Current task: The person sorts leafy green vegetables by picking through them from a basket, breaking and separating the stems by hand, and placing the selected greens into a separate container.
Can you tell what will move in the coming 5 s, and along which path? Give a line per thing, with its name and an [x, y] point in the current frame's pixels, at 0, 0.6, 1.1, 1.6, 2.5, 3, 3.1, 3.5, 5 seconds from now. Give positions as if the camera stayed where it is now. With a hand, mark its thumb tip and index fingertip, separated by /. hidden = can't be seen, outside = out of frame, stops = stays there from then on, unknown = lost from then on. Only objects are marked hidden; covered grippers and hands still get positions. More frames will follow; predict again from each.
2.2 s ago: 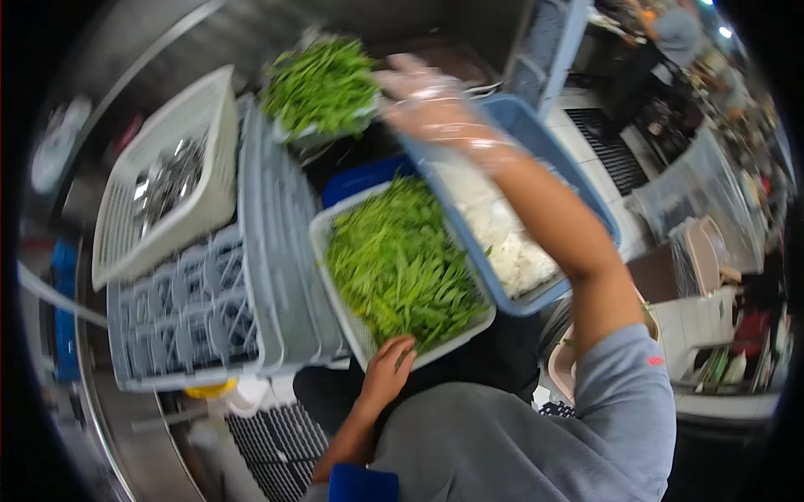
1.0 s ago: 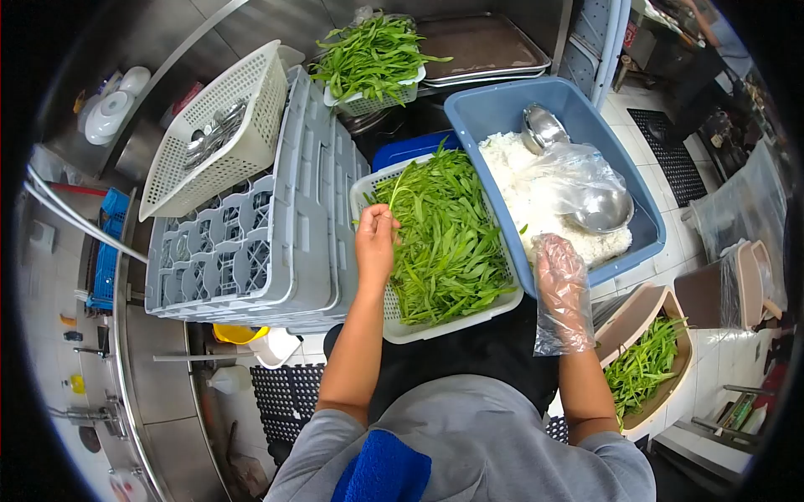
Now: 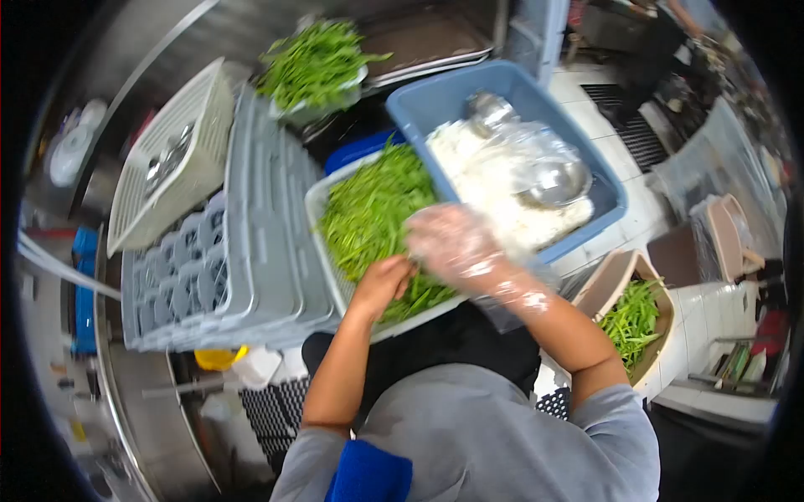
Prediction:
bunch of plucked green leaves: hidden hidden hidden [440, 324] [452, 317] [449, 314] hidden hidden [471, 347]
leafy green stalk: [410, 255] [389, 276] [407, 247] hidden hidden hidden hidden hidden hidden
leafy green stalk: hidden hidden hidden hidden [349, 220] [378, 249] [379, 256] [384, 280] hidden
left hand: [409, 261]/[415, 271] [388, 285]/[386, 287] [415, 250]/[419, 233] [437, 273]/[433, 246] [342, 247]/[344, 240] [366, 268]/[371, 268] [373, 273]/[376, 276] [383, 288]/[381, 281] [454, 292]/[458, 279]
right hand: [426, 246]/[423, 238] [407, 281]/[415, 276] [423, 248]/[414, 248] [462, 270]/[462, 265] [450, 276]/[445, 276] [445, 279]/[443, 278] [433, 277]/[431, 267] [396, 280]/[396, 274] [469, 315]/[465, 314]

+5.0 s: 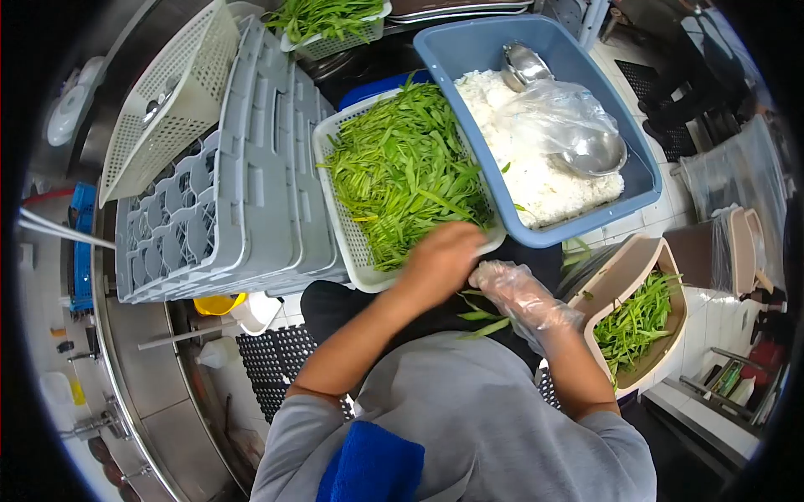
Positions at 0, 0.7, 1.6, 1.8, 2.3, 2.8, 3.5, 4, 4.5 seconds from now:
bunch of plucked green leaves: [484, 316] [490, 343] [485, 335] [487, 335] [479, 333] [467, 303] [460, 172] [471, 196] [503, 205]
leafy green stalk: hidden hidden hidden [375, 205] [367, 190] [389, 197] [393, 222] [380, 232] [397, 218]
left hand: [473, 253]/[480, 239] [460, 180]/[459, 173] [392, 231]/[389, 226] [377, 214]/[370, 210] [365, 215]/[372, 209] [383, 224]/[388, 221] [389, 236]/[390, 225] [361, 231]/[369, 226] [390, 217]/[396, 215]
right hand: [486, 280]/[482, 279] [454, 306]/[447, 307] [456, 286]/[455, 284] [461, 294]/[460, 291] [446, 289]/[444, 288] [447, 261]/[443, 249] [409, 206]/[407, 203] [491, 152]/[485, 146] [548, 154]/[536, 157]

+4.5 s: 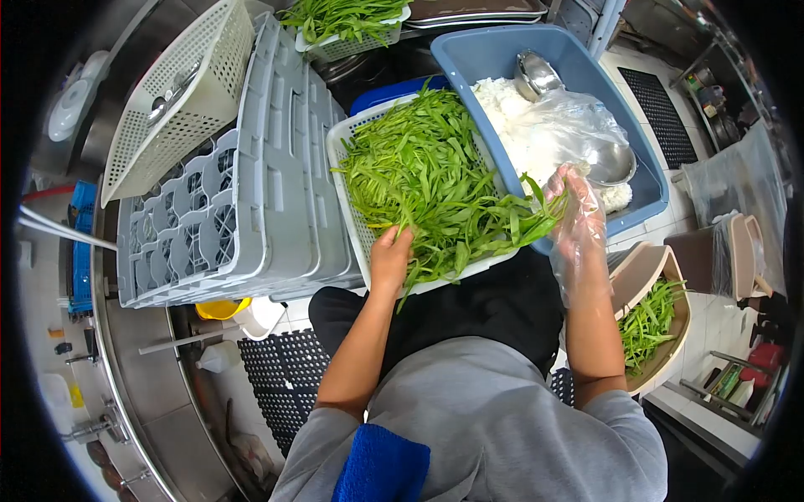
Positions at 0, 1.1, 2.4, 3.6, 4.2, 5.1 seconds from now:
bunch of plucked green leaves: [528, 216] [535, 244] [519, 259] [497, 229] [470, 249] [465, 259]
leafy green stalk: [417, 226] [425, 191] [376, 186] [405, 190] [353, 170] hidden
left hand: [410, 225]/[416, 223] [409, 199]/[414, 200] [368, 180]/[372, 179] [399, 181]/[404, 181] [364, 176]/[369, 172] [688, 255]/[683, 270]
right hand: [571, 168]/[560, 170] [541, 183]/[535, 175] [497, 183]/[496, 182] [428, 232]/[431, 223] [477, 194]/[467, 199] [483, 232]/[474, 245]

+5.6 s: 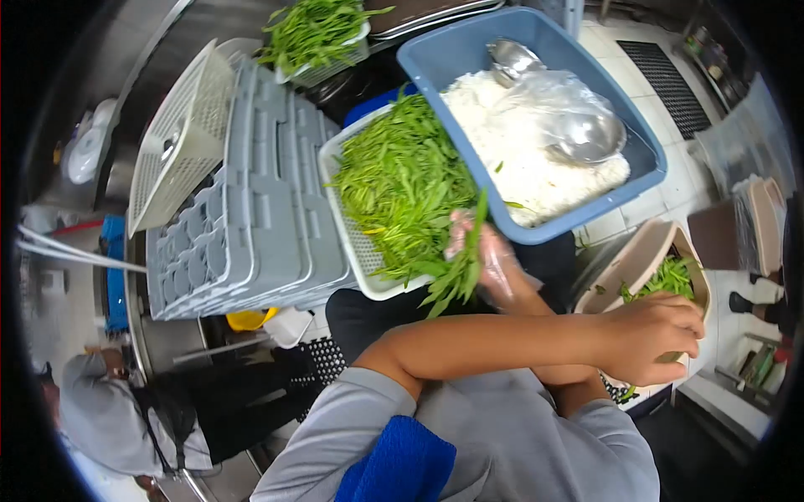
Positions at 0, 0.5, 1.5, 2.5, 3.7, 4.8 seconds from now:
bunch of plucked green leaves: [460, 267] [515, 281] [521, 251] [516, 250] [512, 253] [443, 249]
left hand: [670, 375]/[688, 355] [353, 251]/[353, 243] [410, 245]/[411, 247] [363, 206]/[380, 199] [405, 241]/[402, 232] [382, 213]/[384, 219]
right hand: [462, 215]/[453, 216] [531, 213]/[509, 218] [522, 174]/[521, 173] [515, 177]/[513, 176] [518, 180]/[514, 181] [433, 214]/[433, 203]

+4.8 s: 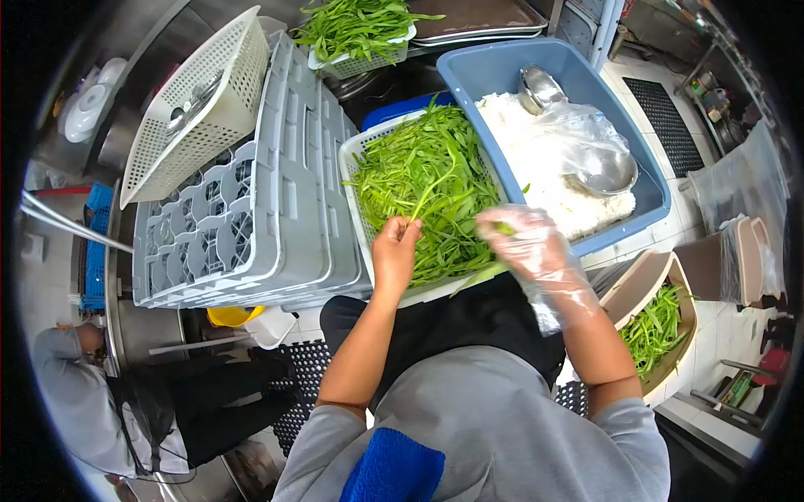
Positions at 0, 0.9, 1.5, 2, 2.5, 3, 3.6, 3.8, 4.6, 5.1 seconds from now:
bunch of plucked green leaves: [492, 261] [528, 241] [509, 226] [510, 225] [516, 260] [521, 296] [545, 279] [545, 277] [470, 269] [461, 230]
leafy green stalk: [432, 191] [404, 195] [431, 216] [425, 209] [558, 180] hidden hidden hidden hidden hidden
long branching green stalk: hidden hidden hidden hidden hidden hidden [444, 225] [454, 213] [434, 249] [418, 244]
left hand: [417, 219]/[417, 225] [388, 219]/[395, 219] [417, 216]/[422, 224] [424, 222]/[423, 229] [556, 217]/[554, 204] [470, 249]/[472, 239] [413, 219]/[417, 221] [400, 219]/[407, 225] [419, 251]/[419, 241] [413, 250]/[410, 241]
right hand: [487, 226]/[486, 215] [555, 183]/[544, 187] [455, 216]/[451, 205] [450, 217]/[452, 213] [463, 274]/[460, 269] [531, 239]/[527, 247] [554, 218]/[552, 224] [550, 214]/[549, 219] [441, 257]/[435, 241] [473, 155]/[461, 153]

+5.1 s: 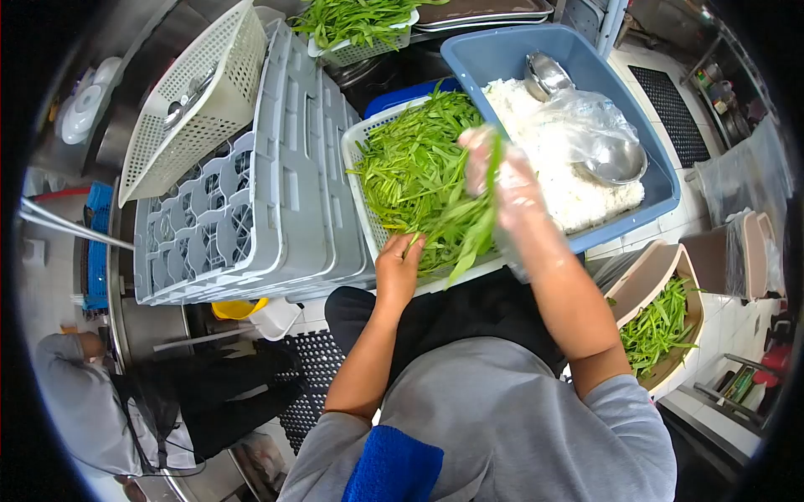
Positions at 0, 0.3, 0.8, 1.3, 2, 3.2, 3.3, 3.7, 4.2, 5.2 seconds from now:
bunch of plucked green leaves: [470, 220] [550, 152] [557, 252] [535, 222] [539, 217] [484, 242] [478, 222] [524, 184] [525, 221] [556, 269]
long branching green stalk: [425, 233] [441, 238] [441, 231] [439, 239] [424, 223] [438, 247] [433, 239] [408, 228] [394, 215] hidden
left hand: [420, 240]/[417, 231] [429, 250]/[423, 238] [425, 241]/[423, 236] [421, 247]/[417, 229] [399, 237]/[403, 237] [427, 239]/[429, 236] [419, 239]/[420, 233] [394, 236]/[405, 236] [380, 218]/[392, 221] [549, 245]/[554, 225]
right hand: [482, 143]/[470, 140] [584, 110]/[574, 85] [561, 184]/[554, 183] [479, 235]/[476, 225] [575, 165]/[562, 169] [453, 210]/[457, 199] [468, 169]/[464, 167] [555, 120]/[545, 119] [545, 155]/[530, 150] [570, 195]/[558, 194]

